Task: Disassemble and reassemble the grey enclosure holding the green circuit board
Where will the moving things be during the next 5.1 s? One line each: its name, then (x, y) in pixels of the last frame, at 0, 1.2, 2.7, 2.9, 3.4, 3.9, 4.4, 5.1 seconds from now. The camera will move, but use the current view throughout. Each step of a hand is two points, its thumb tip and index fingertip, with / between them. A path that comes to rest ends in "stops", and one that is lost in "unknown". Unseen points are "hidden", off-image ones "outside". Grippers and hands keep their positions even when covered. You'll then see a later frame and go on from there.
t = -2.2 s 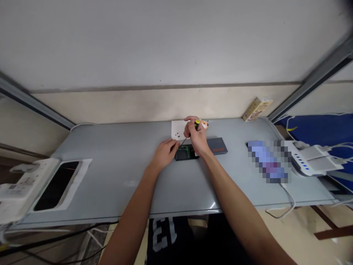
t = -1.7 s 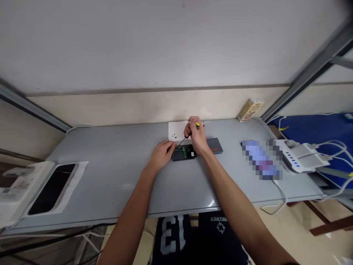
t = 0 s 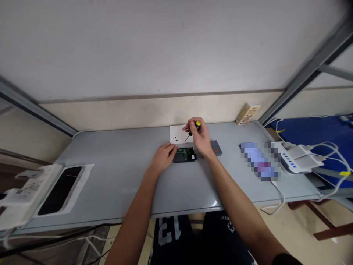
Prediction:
black and yellow screwdriver: (193, 130) (195, 151) (194, 136) (196, 135) (197, 135) (197, 135) (200, 134) (196, 139)
grey enclosure cover with orange lettering: (215, 148) (186, 152) (187, 147) stops
small black screw: hidden hidden (177, 138) (177, 138) (180, 137) (181, 137) (180, 136) (177, 146)
left hand: (177, 147)/(179, 150) (182, 164)/(180, 142) (179, 148)/(179, 153) (179, 148)/(179, 149) (181, 153)/(180, 147) (181, 154)/(179, 147) (181, 152)/(179, 147) (181, 151)/(178, 149)
right hand: (193, 122)/(190, 121) (194, 162)/(187, 150) (199, 128)/(195, 135) (202, 126)/(197, 133) (204, 126)/(197, 133) (204, 126)/(198, 133) (210, 123)/(203, 131) (204, 125)/(199, 135)

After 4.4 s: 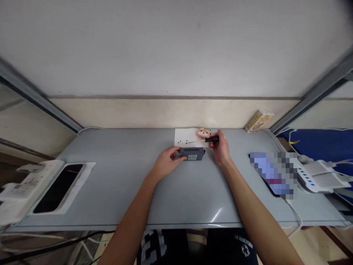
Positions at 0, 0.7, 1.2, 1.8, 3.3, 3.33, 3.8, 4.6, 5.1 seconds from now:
black and yellow screwdriver: (207, 140) (203, 145) (205, 139) (211, 137) (206, 136) (203, 137) (197, 140) (210, 136) (211, 137)
grey enclosure cover with orange lettering: (192, 151) (192, 151) (192, 151) (195, 151) (195, 151) (194, 151) (190, 150) (195, 159) (195, 159)
small black screw: (186, 141) (183, 151) hidden hidden hidden hidden hidden hidden hidden
small black screw: (180, 141) (180, 141) (180, 141) (191, 138) hidden hidden hidden hidden hidden
small black screw: hidden hidden hidden hidden hidden hidden (181, 140) (192, 136) (193, 136)
left hand: (185, 158)/(183, 151) (186, 156)/(183, 154) (184, 154)/(184, 154) (193, 151)/(194, 148) (194, 152)/(197, 151) (190, 150)/(194, 148) (174, 140)/(176, 140) (189, 151)/(188, 153) (189, 171)/(194, 152)
right hand: (219, 129)/(211, 137) (213, 131)/(205, 140) (214, 131)/(207, 137) (222, 130)/(215, 135) (214, 130)/(209, 135) (211, 132)/(206, 136) (202, 137)/(199, 140) (220, 129)/(214, 134) (222, 130)/(216, 134)

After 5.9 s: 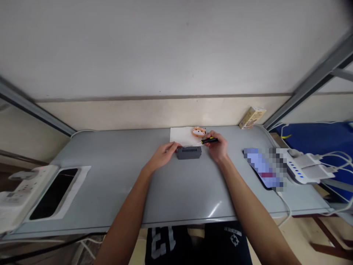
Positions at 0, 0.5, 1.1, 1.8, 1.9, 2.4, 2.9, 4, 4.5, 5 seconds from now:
black and yellow screwdriver: (204, 141) (201, 142) (201, 143) (201, 141) (200, 139) (191, 142) (199, 137) (213, 141) (214, 138) (211, 137)
small black screw: hidden hidden hidden hidden hidden (174, 141) (181, 137) (195, 147) hidden hidden
left hand: (178, 145)/(182, 150) (176, 145)/(179, 146) (175, 149)/(180, 151) (175, 149)/(181, 150) (172, 147)/(178, 148) (164, 142)/(171, 144) (187, 154)/(191, 150) (189, 154)/(193, 148) (189, 154)/(194, 149) (176, 145)/(183, 142)
right hand: (212, 134)/(210, 137) (209, 135)/(207, 138) (209, 136)/(206, 140) (210, 134)/(208, 138) (207, 132)/(204, 137) (195, 137)/(191, 141) (208, 131)/(203, 134) (221, 133)/(221, 137) (221, 132)/(221, 135) (218, 131)/(219, 134)

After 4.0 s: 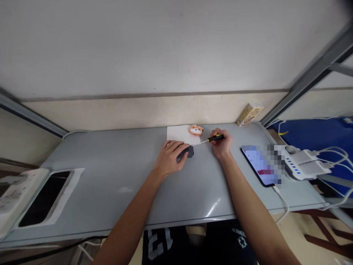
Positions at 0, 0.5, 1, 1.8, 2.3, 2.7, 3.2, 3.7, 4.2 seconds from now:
black and yellow screwdriver: (211, 139) (211, 135) (208, 135) (210, 135) (209, 135) (210, 135) (209, 136) (211, 134) (222, 159)
left hand: (186, 152)/(190, 147) (186, 152)/(191, 147) (172, 144)/(180, 141) (173, 147)/(177, 143) (173, 147)/(178, 145) (172, 148)/(179, 145) (171, 149)/(177, 143) (178, 153)/(179, 146) (180, 149)/(182, 149)
right hand: (218, 130)/(218, 135) (219, 129)/(219, 132) (216, 129)/(217, 132) (218, 129)/(217, 131) (217, 129)/(217, 132) (217, 129)/(217, 132) (217, 130)/(216, 132) (219, 128)/(218, 131) (231, 146)/(223, 157)

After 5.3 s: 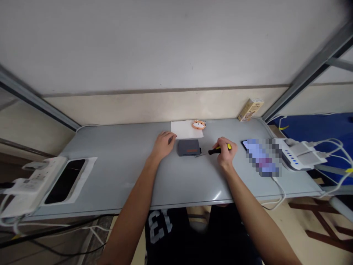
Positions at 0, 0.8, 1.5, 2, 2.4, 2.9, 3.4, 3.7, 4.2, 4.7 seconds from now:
black and yellow screwdriver: (214, 151) (202, 151) (207, 141) (209, 140) (210, 139) (211, 143) (209, 147) (206, 152) (211, 146) (213, 142)
grey enclosure base with green circuit board: (189, 149) (189, 149) (189, 150) (188, 149) (188, 149) (180, 159) stops
grey enclosure cover with orange lettering: (189, 147) (189, 147) (189, 148) (188, 147) (188, 147) (181, 157) (180, 156) (180, 156) (182, 157) (179, 155)
left hand: (175, 137)/(178, 138) (180, 138)/(182, 141) (185, 142)/(186, 142) (178, 132)/(178, 132) (182, 147)/(182, 140) (177, 143)/(182, 141) (180, 145)/(183, 143) (183, 147)/(187, 147) (191, 156)/(191, 155) (182, 135)/(182, 136)
right hand: (220, 140)/(214, 150) (208, 142)/(202, 151) (218, 133)/(211, 138) (220, 132)/(214, 137) (222, 132)/(215, 136) (220, 133)/(214, 139) (217, 134)/(211, 143) (209, 139)/(207, 149) (219, 135)/(213, 142) (224, 133)/(219, 138)

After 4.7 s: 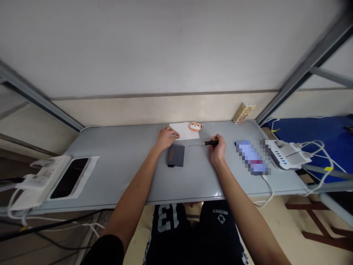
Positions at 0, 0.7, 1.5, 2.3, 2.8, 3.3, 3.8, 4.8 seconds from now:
black and yellow screwdriver: (207, 143) (208, 149) (209, 152) (211, 142) (191, 149) (208, 143) (198, 147) (191, 149)
grey enclosure base with green circuit board: (176, 158) (176, 159) (181, 154) (183, 154) (179, 153) (181, 152) (182, 152) (184, 152)
grey enclosure cover with orange lettering: (176, 155) (176, 157) (182, 152) (186, 152) (188, 150) (202, 148) (198, 147) (198, 147)
left hand: (179, 137)/(179, 137) (175, 155)/(177, 147) (180, 159)/(180, 144) (183, 161)/(182, 142) (180, 160)/(180, 143) (179, 158)/(180, 146) (178, 152)/(179, 145) (175, 150)/(177, 148)
right hand: (217, 135)/(213, 139) (215, 135)/(213, 143) (213, 139)/(211, 150) (220, 130)/(214, 140) (195, 139)/(192, 149) (215, 131)/(210, 140) (204, 137)/(200, 146) (193, 138)/(191, 145)

